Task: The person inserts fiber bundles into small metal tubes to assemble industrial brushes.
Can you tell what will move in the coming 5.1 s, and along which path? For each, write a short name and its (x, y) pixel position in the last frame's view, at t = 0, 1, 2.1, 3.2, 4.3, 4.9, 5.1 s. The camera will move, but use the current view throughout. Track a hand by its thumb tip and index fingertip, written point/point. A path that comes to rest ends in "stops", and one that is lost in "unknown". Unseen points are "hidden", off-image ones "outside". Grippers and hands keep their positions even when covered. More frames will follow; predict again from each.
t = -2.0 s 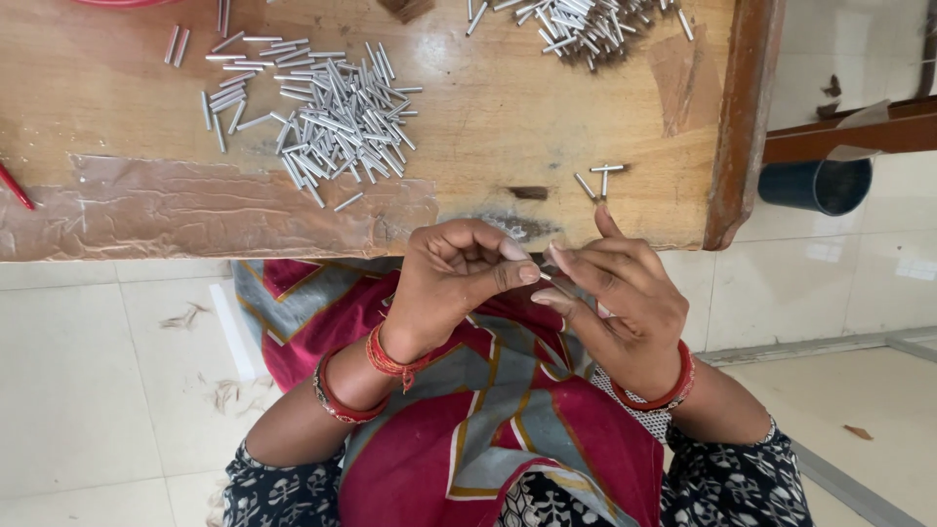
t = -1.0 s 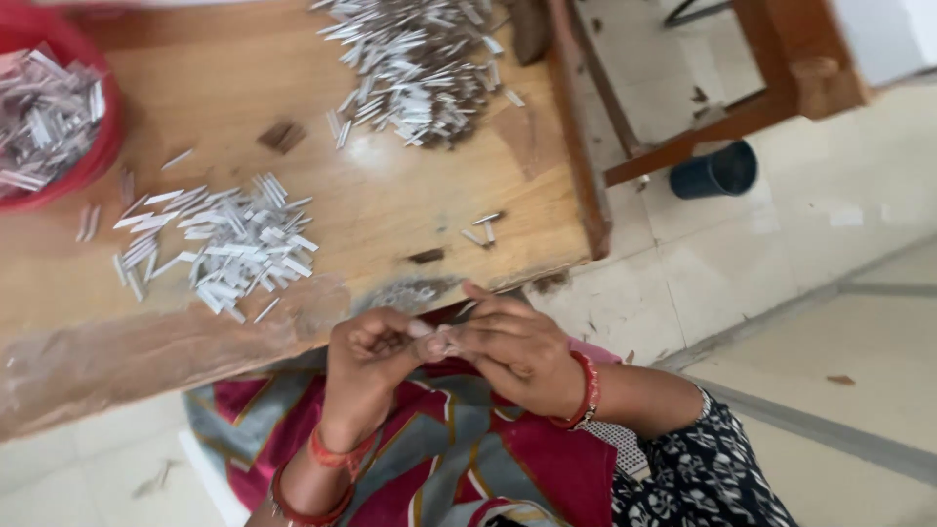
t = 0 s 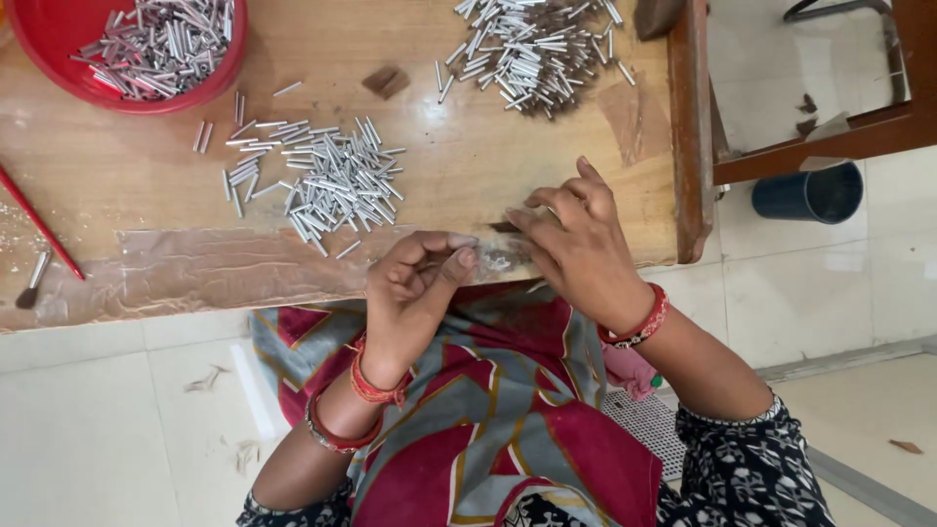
brown fiber bundle: (656, 18) (656, 18) (654, 1) (652, 61) (659, 68) (646, 71) (640, 71)
small silver metal tube: (532, 264) (565, 193) stops
left hand: (464, 259)/(463, 242) (496, 266)/(489, 208) (482, 208)/(481, 195) (487, 198)/(486, 189) outside (573, 29)/(552, 13) (484, 107)/(469, 99)
right hand: (530, 241)/(512, 214) (532, 274)/(526, 234) (645, 48)/outside (652, 103)/(658, 24) (654, 109)/(670, 43) (647, 102)/(646, 54) (646, 94)/(641, 61)

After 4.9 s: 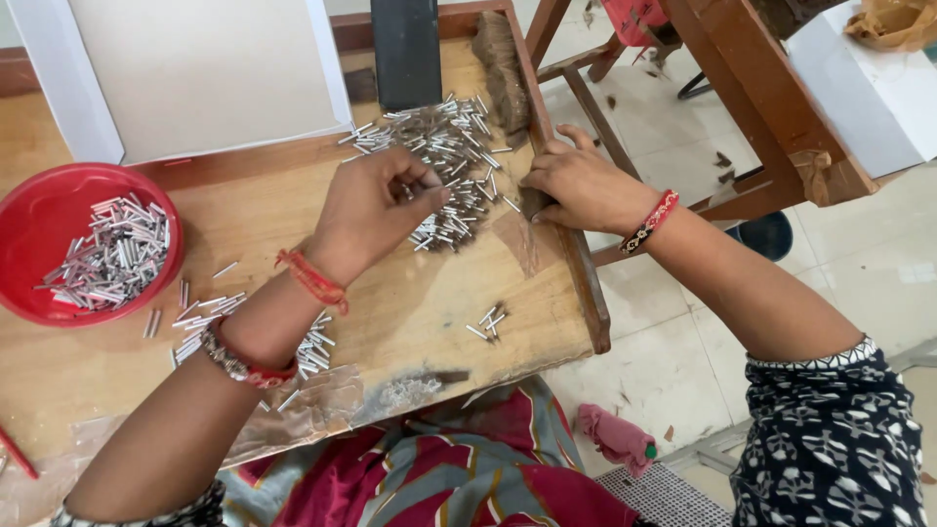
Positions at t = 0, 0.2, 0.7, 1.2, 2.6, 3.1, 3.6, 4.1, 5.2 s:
brown fiber bundle: (534, 201) (531, 202) (495, 226) (393, 346) (405, 369) (395, 385) (402, 368) (404, 375) (399, 360)
left hand: (443, 198)/(426, 190) (388, 270)/(376, 266) (329, 374)/(317, 367) (410, 385)/(380, 380) (359, 382)/(361, 331) (367, 428)/(372, 345) (398, 387)/(373, 335) (417, 388)/(411, 354) (400, 386)/(366, 342)
right hand: (541, 224)/(528, 190) (539, 217)/(527, 195) (505, 247)/(494, 217) (408, 357)/(415, 325) (431, 393)/(391, 337) (433, 394)/(398, 344) (433, 396)/(415, 361) (438, 397)/(421, 370) (445, 423)/(423, 392)

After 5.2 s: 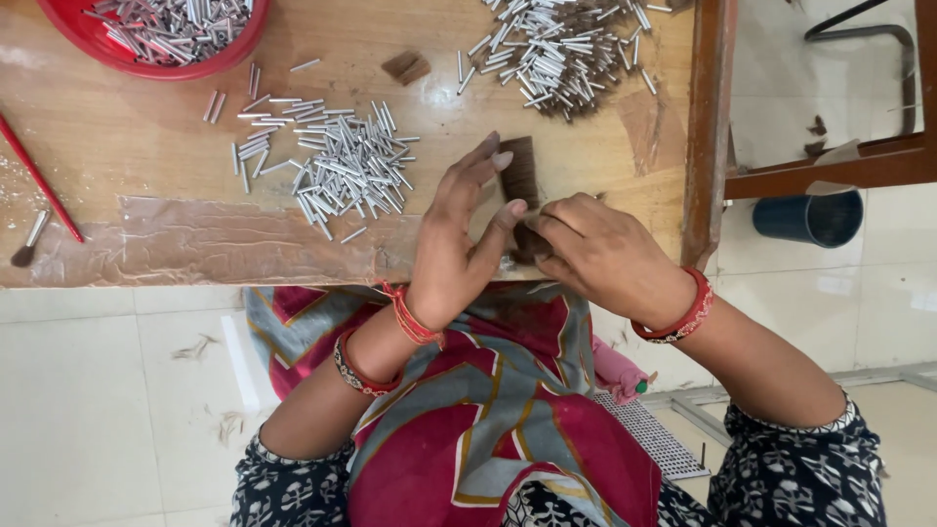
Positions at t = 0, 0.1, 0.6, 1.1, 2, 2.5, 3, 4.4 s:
brown fiber bundle: (520, 187) (519, 190) (522, 201) (522, 210) (521, 196) (523, 196) (517, 174) (523, 197)
left hand: (520, 213)/(503, 154) (511, 212)/(506, 165) (506, 249)/(492, 169) (491, 218)/(482, 139) (523, 268)/(527, 217) (517, 252)/(521, 223) (524, 231)/(518, 188) (502, 232)/(490, 151)
right hand: (542, 264)/(534, 227) (536, 259)/(524, 217) (591, 264)/(566, 166) (622, 249)/(579, 141) (536, 260)/(535, 230) (541, 261)/(537, 231) (576, 275)/(580, 247) (609, 255)/(576, 154)

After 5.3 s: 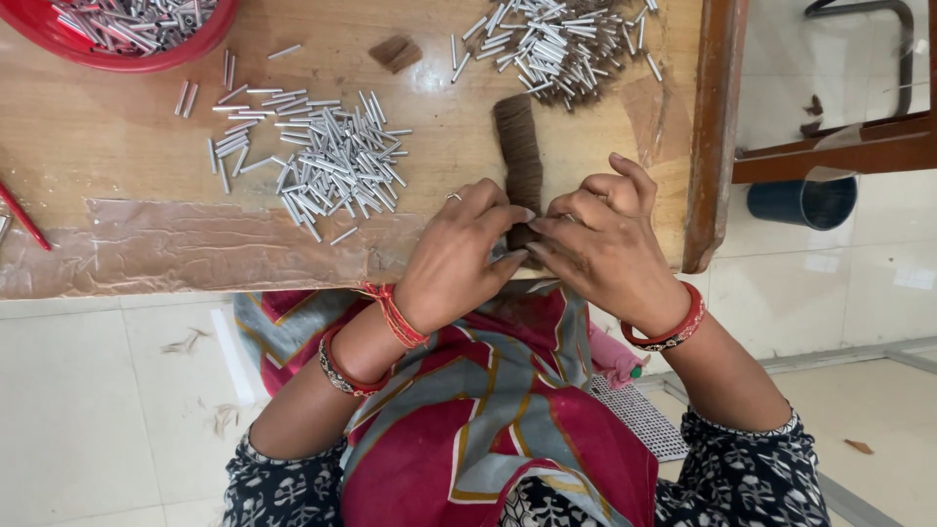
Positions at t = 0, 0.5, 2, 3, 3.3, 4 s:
brown fiber bundle: (521, 168) (522, 169) (520, 175) (520, 175) (527, 194) (525, 201)
left hand: (519, 259)/(525, 217) (519, 248)/(521, 224) (503, 242)/(500, 191) (507, 231)/(479, 153) (535, 256)/(550, 144) (522, 250)/(548, 132)
right hand: (537, 254)/(537, 229) (539, 259)/(539, 236) (525, 283)/(533, 239) (567, 275)/(582, 208) (568, 289)/(534, 273) (545, 279)/(535, 269)

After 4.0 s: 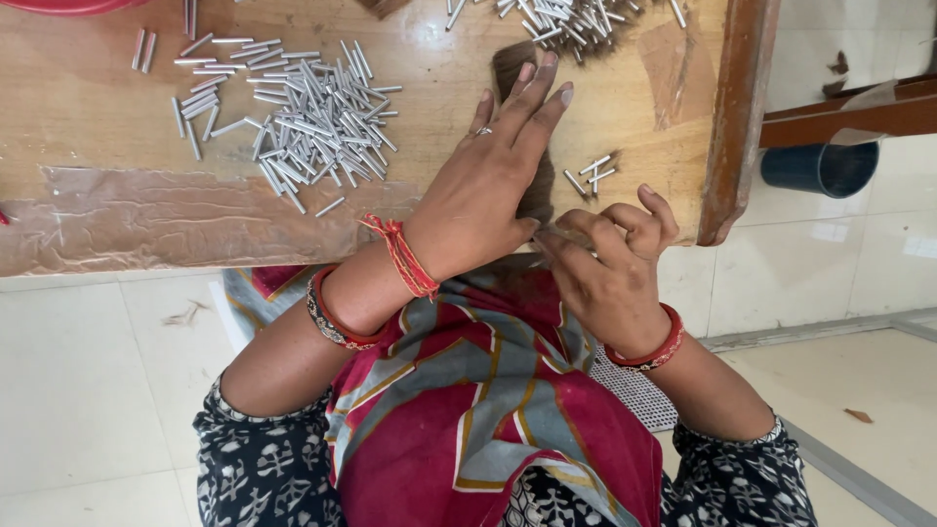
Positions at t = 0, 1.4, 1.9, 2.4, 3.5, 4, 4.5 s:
brown fiber bundle: (536, 164) (527, 130) stops
small silver metal tube: hidden hidden hidden hidden (527, 265) (559, 284) (549, 272)
left hand: (531, 219)/(565, 83) (510, 254)/(509, 242) (527, 286)/(524, 263) (535, 282)/(527, 277) (520, 272)/(526, 249) (539, 270)/(537, 263) (532, 258)/(529, 247)
right hand: (555, 251)/(544, 240) (543, 255)/(543, 246) (557, 275)/(552, 263) (546, 292)/(542, 259) (564, 276)/(559, 267) (570, 286)/(574, 279) (560, 274)/(559, 262)

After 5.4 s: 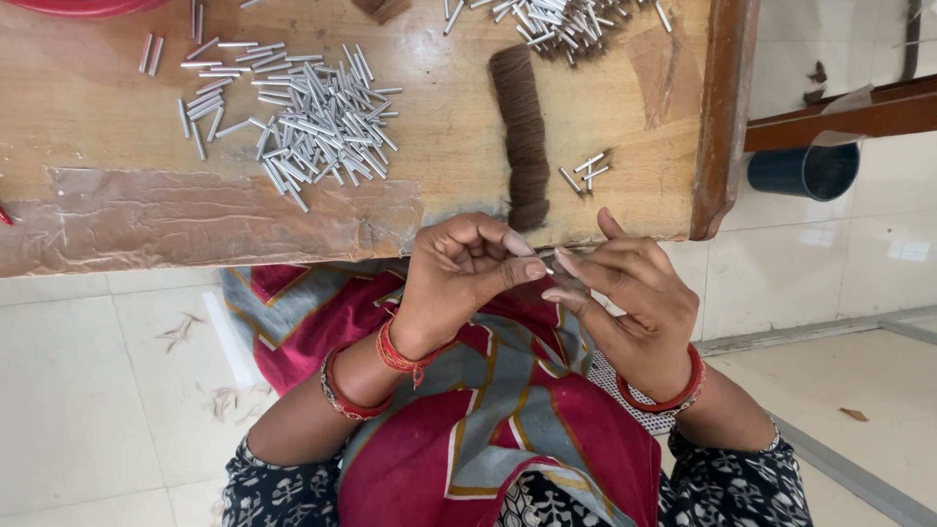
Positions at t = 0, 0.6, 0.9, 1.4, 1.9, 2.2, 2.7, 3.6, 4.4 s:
small silver metal tube: (548, 269) (555, 279) (607, 137) (612, 104) stops
left hand: (528, 266)/(517, 247) (539, 272)/(536, 265) (479, 261)/(478, 184) (545, 225)/(504, 146) (532, 214)/(525, 168) (535, 225)/(528, 172) (535, 219)/(536, 170) (524, 275)/(521, 262) (504, 269)/(501, 258)
right hand: (558, 295)/(563, 253) (571, 289)/(558, 267) (595, 221)/(617, 165) (563, 285)/(569, 219) (576, 258)/(547, 242) (556, 253)/(549, 246) (552, 255)/(549, 246) (548, 277)/(545, 268) (573, 287)/(555, 273)

